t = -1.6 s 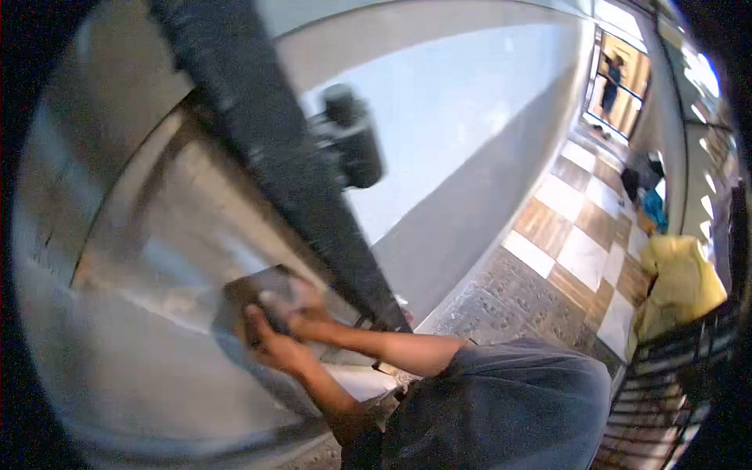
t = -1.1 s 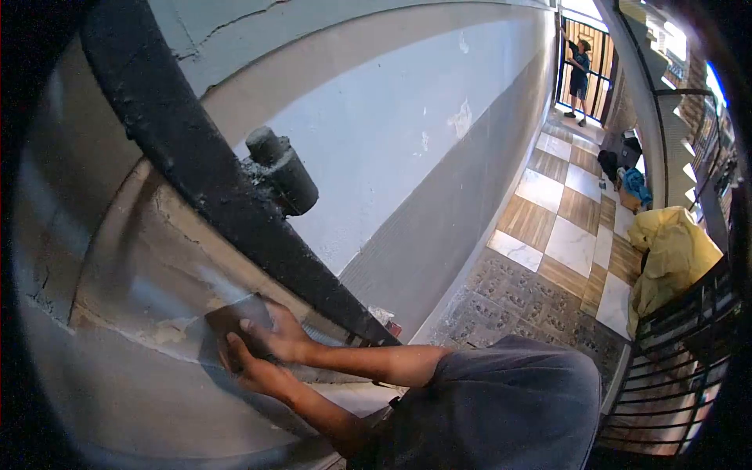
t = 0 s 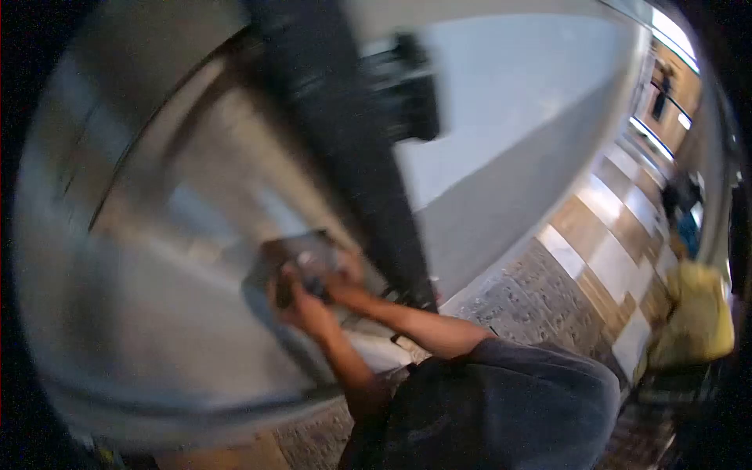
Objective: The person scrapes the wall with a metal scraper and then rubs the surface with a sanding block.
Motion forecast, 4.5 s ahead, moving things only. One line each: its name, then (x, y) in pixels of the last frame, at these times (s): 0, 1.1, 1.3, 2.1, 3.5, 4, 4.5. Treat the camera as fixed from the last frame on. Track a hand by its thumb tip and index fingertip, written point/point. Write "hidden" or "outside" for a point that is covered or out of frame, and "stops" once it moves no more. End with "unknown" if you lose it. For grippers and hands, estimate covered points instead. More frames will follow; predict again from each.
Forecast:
flat metal scraper: (300, 264) (278, 250) (275, 255) (284, 262) (288, 273) (290, 274) (296, 276)
left hand: (283, 266)/(276, 264) (262, 261)/(261, 257) (263, 266)/(261, 265) (274, 271)/(272, 269) (267, 276)/(267, 272) (270, 270)/(266, 267) (269, 285)/(272, 274)
right hand: (300, 257)/(304, 252) (290, 247)/(297, 232) (286, 254)/(294, 239) (292, 258)/(299, 243) (307, 276)/(315, 264) (377, 322)/(378, 323) (297, 269)/(291, 265)

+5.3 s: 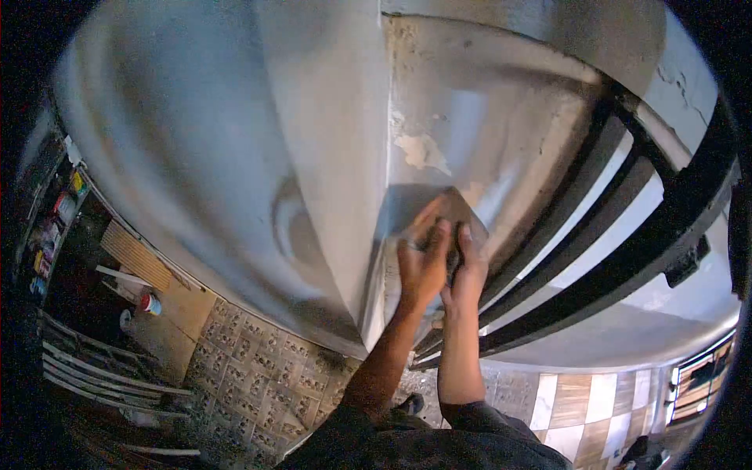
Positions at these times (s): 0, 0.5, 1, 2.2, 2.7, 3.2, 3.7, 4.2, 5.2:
flat metal scraper: (449, 226) (452, 226) (455, 227) (447, 216) (452, 216) (445, 207) (436, 206) (436, 207) (420, 327)
left hand: (449, 220)/(440, 201) (453, 225)/(440, 203) (450, 225)/(434, 201) (443, 222)/(431, 203) (448, 221)/(436, 203) (435, 202)/(425, 186) (430, 197)/(421, 177) (425, 205)/(413, 190) (413, 321)/(409, 324)
right hand: (465, 228)/(462, 215) (464, 229)/(460, 219) (466, 226)/(463, 220) (467, 224)/(466, 223) (465, 222)/(465, 216) (464, 206)/(459, 198) (453, 199)/(447, 193) (448, 208)/(444, 200) (419, 350)/(416, 345)

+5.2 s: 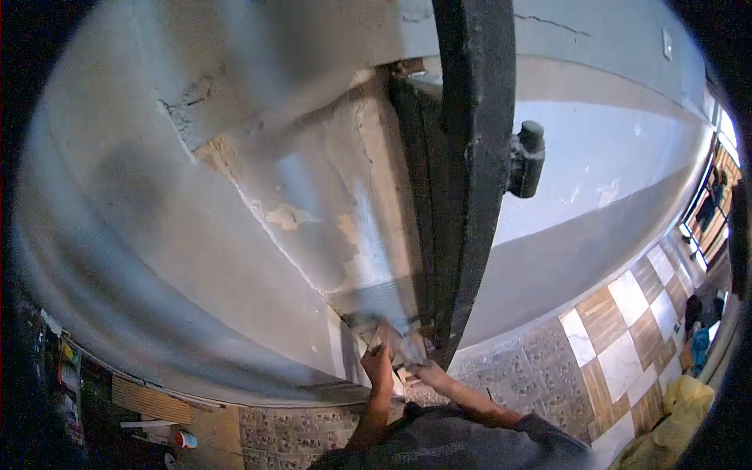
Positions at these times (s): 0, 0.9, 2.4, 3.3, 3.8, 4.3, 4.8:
flat metal scraper: (397, 344) (371, 313) (365, 163) (347, 154) (334, 135) (349, 128) (356, 112)
left hand: (386, 342)/(385, 346) (398, 362)/(382, 333) (303, 345)/(300, 307) (308, 342)/(308, 302) (313, 336)/(305, 303) (316, 337)/(299, 306) (318, 333)/(299, 303)
right hand: (409, 363)/(407, 361) (361, 352)/(361, 328) (339, 187)/(336, 145) (350, 172)/(344, 117) (332, 160)/(334, 104) (347, 166)/(347, 106) (352, 149)/(347, 90)

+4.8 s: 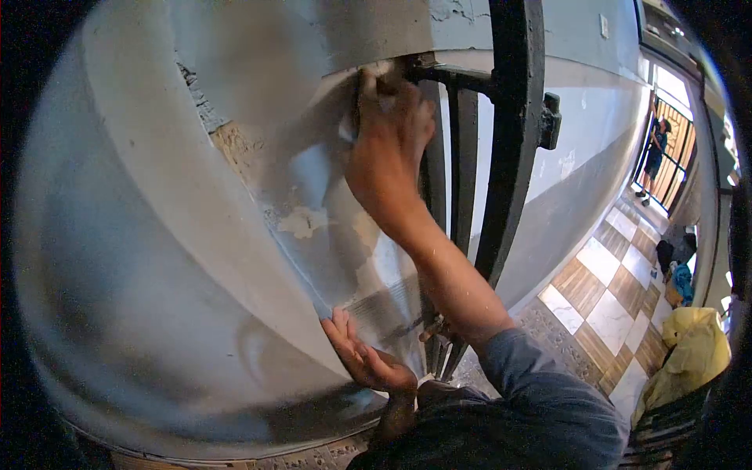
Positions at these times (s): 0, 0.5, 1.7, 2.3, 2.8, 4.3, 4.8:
flat metal scraper: (376, 103) (374, 123) (359, 168) (386, 253) (394, 254) (415, 297) (422, 312)
left hand: (362, 344)/(324, 320) (363, 350)/(327, 324) (362, 346)/(328, 321) (365, 353)/(334, 324) (399, 345)/(376, 329) (397, 293)/(392, 281) (406, 307)/(395, 298)
right hand: (369, 142)/(370, 81) (370, 157)/(368, 97) (358, 171)/(361, 122) (387, 253)/(386, 231) (395, 253)/(396, 244) (418, 320)/(415, 292) (430, 333)/(424, 302)

